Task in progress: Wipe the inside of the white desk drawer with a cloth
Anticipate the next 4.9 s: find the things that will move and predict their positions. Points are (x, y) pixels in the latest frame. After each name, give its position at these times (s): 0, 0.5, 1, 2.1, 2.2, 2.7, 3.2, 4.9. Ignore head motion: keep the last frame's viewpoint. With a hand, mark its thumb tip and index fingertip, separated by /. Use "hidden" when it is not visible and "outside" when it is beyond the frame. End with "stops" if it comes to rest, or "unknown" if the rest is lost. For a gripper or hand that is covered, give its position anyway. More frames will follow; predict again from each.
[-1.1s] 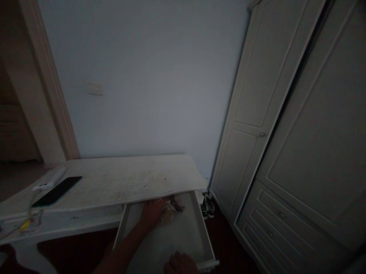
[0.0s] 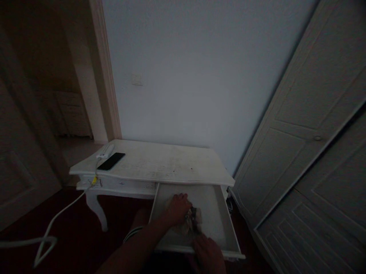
beige patterned cloth: (186, 218) (175, 199) (206, 222) (186, 214) (180, 197) (193, 221) (177, 195) hidden
left hand: (186, 220)/(190, 207) (176, 203)/(175, 192) (207, 229)/(212, 213) (182, 215)/(186, 204) (176, 202)/(180, 193) (193, 227)/(201, 219) (172, 193)/(179, 187) unknown
right hand: (187, 254)/(191, 246) (185, 259)/(189, 249) (181, 257)/(187, 245) (181, 255)/(191, 246) (181, 256)/(190, 245) (181, 257)/(188, 246) (180, 258)/(189, 248) (184, 256)/(190, 248)

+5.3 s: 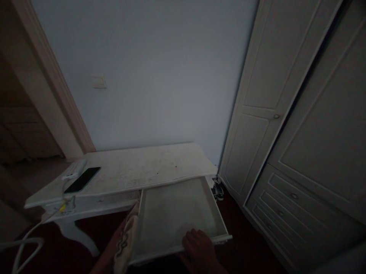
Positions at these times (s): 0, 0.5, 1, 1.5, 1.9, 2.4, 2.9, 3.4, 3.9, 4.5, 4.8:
beige patterned cloth: (125, 242) (139, 216) (135, 228) (139, 213) (143, 214) (151, 229) (161, 224) (157, 226) (166, 219) (167, 215) (164, 204)
left hand: (132, 219)/(136, 215) (144, 206)/(148, 198) (149, 228)/(155, 227) (158, 212)/(160, 210) (158, 212)/(160, 211) (160, 232)/(166, 226) (165, 220)/(169, 211) (155, 224)/(167, 210) (165, 216)/(172, 213) (166, 216)/(172, 210) (159, 204)/(166, 196)
right hand: (178, 254)/(184, 246) (177, 256)/(184, 245) (174, 256)/(184, 243) (172, 256)/(184, 242) (172, 252)/(185, 242) (176, 243)/(185, 242) (181, 235)/(185, 241) (180, 236)/(186, 242) (181, 236)/(185, 241) (179, 238)/(185, 241) (178, 238)/(186, 241)

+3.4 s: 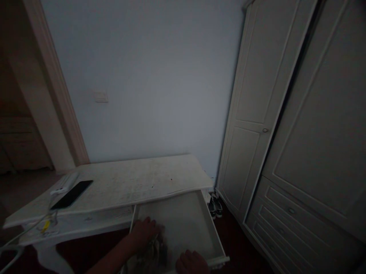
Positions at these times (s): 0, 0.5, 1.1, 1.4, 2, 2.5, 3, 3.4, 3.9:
beige patterned cloth: (150, 248) (160, 238) (161, 234) (158, 221) (159, 216) (161, 250) (157, 214) (156, 246) (160, 252)
left hand: (147, 245)/(161, 228) (159, 236)/(166, 232) (160, 235)/(166, 228) (153, 221)/(161, 212) (156, 219)/(163, 208) (159, 262)/(167, 240) (152, 212)/(159, 203) (158, 244)/(163, 228) (157, 257)/(168, 242)
right hand: (174, 259)/(181, 266) (176, 259)/(180, 265) (173, 261)/(180, 266) (172, 262)/(181, 266) (172, 262)/(180, 267) outside/(178, 266) outside/(178, 266) outside/(178, 269) outside/(177, 263)

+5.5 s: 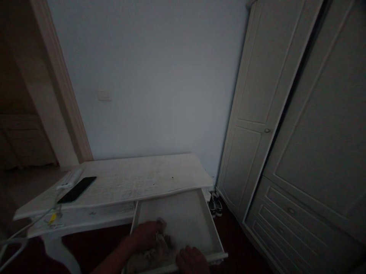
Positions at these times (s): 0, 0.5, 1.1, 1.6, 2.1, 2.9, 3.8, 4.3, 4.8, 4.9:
beige patterned cloth: (152, 249) (157, 229) (160, 222) (160, 225) (162, 224) (152, 208) (182, 207) (188, 204) (192, 227) (191, 230)
left hand: (156, 246)/(162, 233) (158, 222)/(161, 213) (160, 214)/(161, 207) (163, 216)/(162, 209) (152, 226)/(162, 208) (141, 228)/(155, 211) (144, 229)/(149, 232) (145, 226)/(150, 231) (146, 226)/(150, 228) (146, 225)/(150, 227)
right hand: (167, 267)/(178, 260) outside/(178, 261) outside/(179, 263) outside/(178, 262) (148, 246)/(154, 214) (150, 208)/(152, 198) (176, 200)/(183, 192) (185, 197)/(192, 190) (185, 234)/(186, 206) (184, 237)/(184, 208)

